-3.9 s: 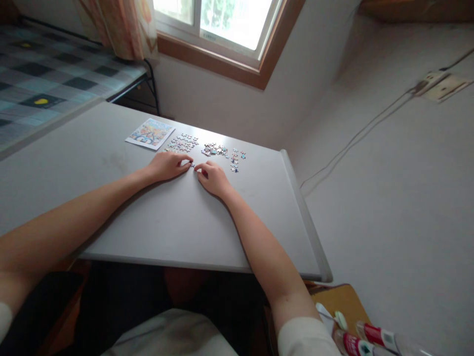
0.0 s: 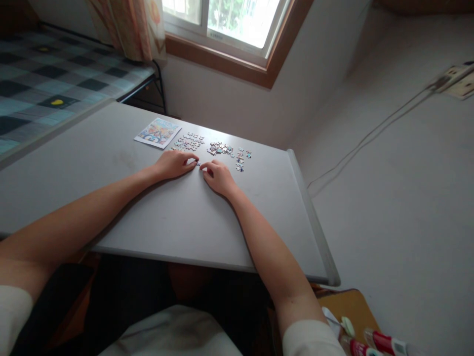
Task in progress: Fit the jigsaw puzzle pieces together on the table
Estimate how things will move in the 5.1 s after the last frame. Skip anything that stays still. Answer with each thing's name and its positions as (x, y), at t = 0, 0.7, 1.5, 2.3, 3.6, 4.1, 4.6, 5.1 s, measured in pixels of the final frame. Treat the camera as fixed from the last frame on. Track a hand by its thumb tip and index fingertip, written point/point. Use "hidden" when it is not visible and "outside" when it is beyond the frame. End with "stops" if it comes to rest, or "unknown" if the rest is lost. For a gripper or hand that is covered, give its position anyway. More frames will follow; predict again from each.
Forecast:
right hand: (204, 171)/(199, 170) (204, 172)/(199, 171) (204, 172)/(200, 170) (204, 171)/(199, 170) (204, 170)/(199, 168) (204, 169)/(199, 167) (215, 163)/(209, 162) (211, 167)/(206, 166)

